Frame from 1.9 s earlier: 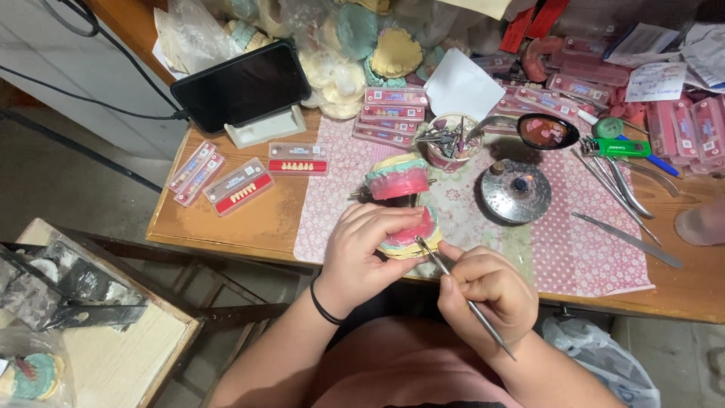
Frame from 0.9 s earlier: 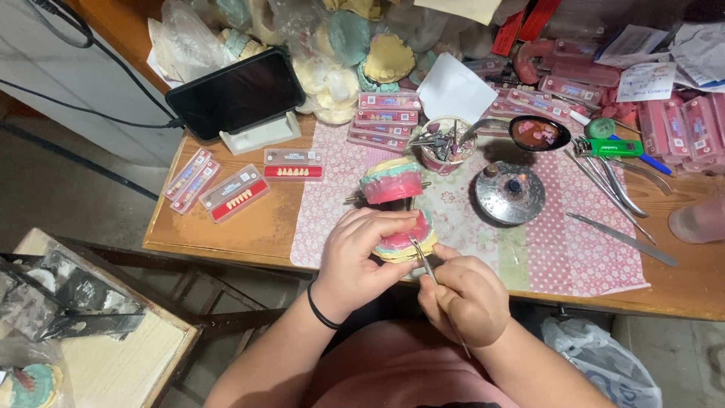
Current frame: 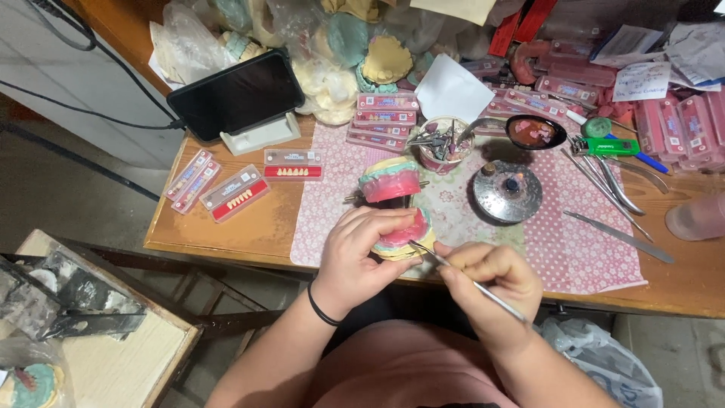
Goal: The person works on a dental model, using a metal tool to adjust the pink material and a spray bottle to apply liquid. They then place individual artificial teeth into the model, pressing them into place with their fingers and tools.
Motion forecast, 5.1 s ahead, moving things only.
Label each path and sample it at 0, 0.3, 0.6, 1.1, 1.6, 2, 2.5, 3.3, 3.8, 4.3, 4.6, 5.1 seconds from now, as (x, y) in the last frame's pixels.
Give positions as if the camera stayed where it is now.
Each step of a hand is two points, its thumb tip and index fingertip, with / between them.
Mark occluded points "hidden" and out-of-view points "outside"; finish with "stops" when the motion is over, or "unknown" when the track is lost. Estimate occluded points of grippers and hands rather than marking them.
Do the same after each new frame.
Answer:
slender metal wax carving tool: (469, 282) (457, 298) (455, 294) (450, 296) (444, 297) (449, 298) (451, 297) (470, 292) (442, 296) (439, 294) (463, 291) (447, 292)
right hand: (448, 274)/(473, 285) (437, 277)/(454, 291) (437, 267)/(455, 291) (434, 269)/(455, 294) (430, 273)/(450, 299) (433, 275)/(453, 296) (435, 275)/(454, 296) (439, 271)/(471, 292) (420, 279)/(443, 291) (418, 273)/(432, 282) (436, 262)/(457, 285) (427, 270)/(448, 288)

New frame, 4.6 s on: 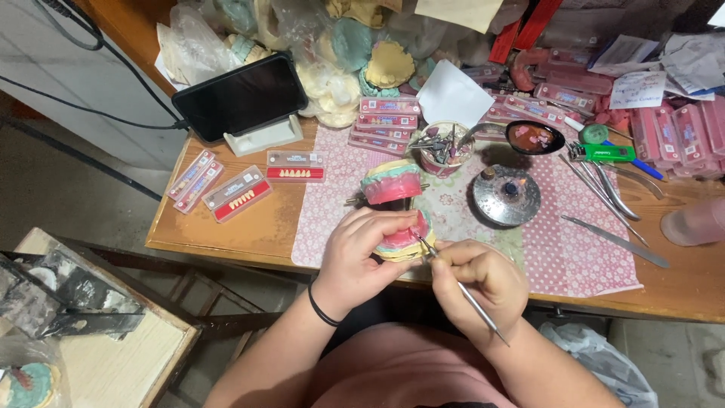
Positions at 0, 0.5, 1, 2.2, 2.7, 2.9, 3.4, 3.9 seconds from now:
slender metal wax carving tool: (463, 290) (448, 291) (449, 293) (473, 256) (621, 214) (629, 167) (608, 121) (664, 138)
right hand: (437, 262)/(457, 285) (428, 269)/(449, 288) (431, 266)/(448, 286) (432, 229)/(461, 249) (564, 189)/(615, 202) (581, 136)/(621, 143) (554, 124)/(602, 121) (663, 126)/(650, 82)

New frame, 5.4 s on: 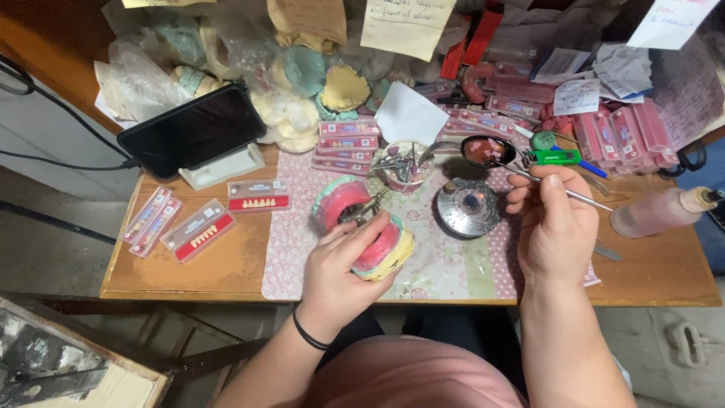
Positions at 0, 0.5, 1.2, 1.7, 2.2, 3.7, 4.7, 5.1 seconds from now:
slender metal wax carving tool: (555, 187) (516, 237) (440, 293) (522, 224) (528, 226) (534, 229) (433, 294) (434, 298)
right hand: (551, 174)/(537, 174) (513, 230)/(496, 230) (437, 298)/(423, 283) (526, 219)/(512, 212) (536, 219)/(524, 215) (536, 222)/(527, 219) (436, 302)/(417, 286) (436, 308)/(418, 288)

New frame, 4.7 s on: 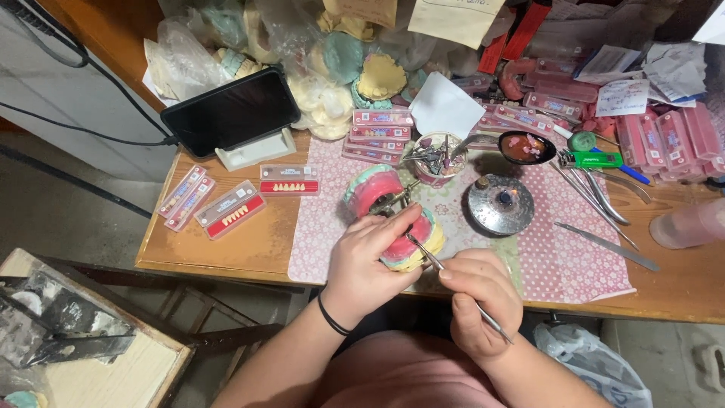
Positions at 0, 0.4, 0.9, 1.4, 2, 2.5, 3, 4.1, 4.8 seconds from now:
slender metal wax carving tool: (459, 288) (460, 292) (461, 286) (463, 295) (465, 295) (471, 292) (466, 299) (625, 201) (592, 225)
left hand: (417, 260)/(418, 211) (419, 261)/(418, 211) (418, 260)/(418, 211) (415, 261)/(418, 210) (418, 262)/(418, 211) (425, 263)/(418, 212) (426, 263)/(420, 212) (388, 268)/(420, 224) (394, 267)/(415, 225)
right hand: (463, 296)/(443, 279) (462, 302)/(444, 281) (462, 295)/(444, 277) (463, 305)/(442, 284) (465, 302)/(442, 286) (471, 298)/(448, 282) (465, 303)/(442, 287) (615, 190)/(604, 182) (564, 222)/(564, 220)

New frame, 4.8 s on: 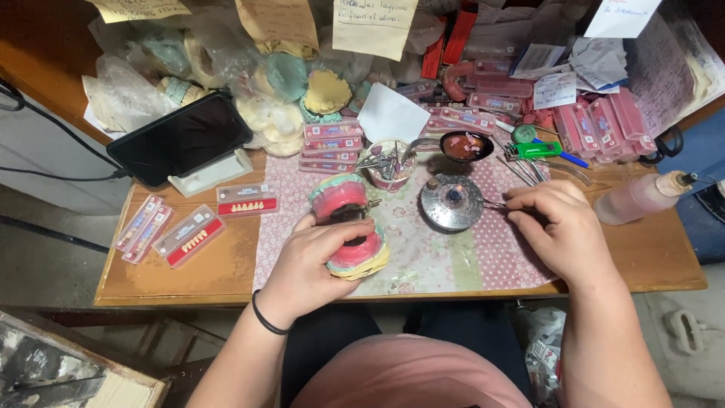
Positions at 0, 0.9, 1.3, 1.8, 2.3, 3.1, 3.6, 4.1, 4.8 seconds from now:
left hand: (357, 273)/(370, 230) (358, 272)/(372, 231) (353, 272)/(369, 230) (357, 272)/(371, 231) (357, 273)/(371, 231) (351, 272)/(368, 230) (352, 274)/(368, 230) (360, 282)/(354, 232) (202, 250)/(194, 246)
right hand: (512, 212)/(512, 210) (472, 228)/(472, 223) (466, 237)/(472, 212) (467, 230)/(468, 227) (463, 230)/(458, 213) (500, 167)/(518, 169) (507, 128)/(494, 106) (473, 211)/(490, 200) (438, 236)/(447, 227)

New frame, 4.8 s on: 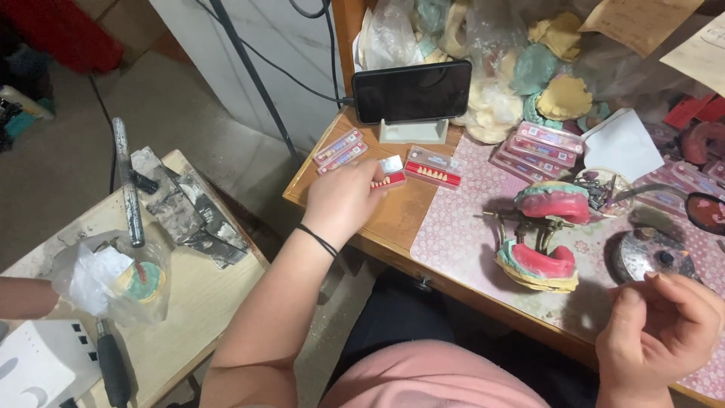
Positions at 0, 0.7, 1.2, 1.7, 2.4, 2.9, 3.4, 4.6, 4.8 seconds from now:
small ivory artificial tooth: hidden hidden hidden (583, 249) (559, 259) (552, 260) (565, 264) (556, 260) (559, 260)
left hand: (385, 190)/(378, 184) (387, 190)/(382, 187) (410, 194)/(405, 190) (589, 265)/(593, 252) (542, 299)/(539, 228) (539, 293)/(540, 230) stops
right hand: (637, 287)/(662, 283) (630, 284)/(655, 280) (639, 284)/(644, 283) (600, 271)/(593, 250) (559, 260)/(556, 250) (553, 262)/(553, 250) (562, 264)/(557, 250) (558, 263)/(557, 259) (560, 264)/(558, 257)

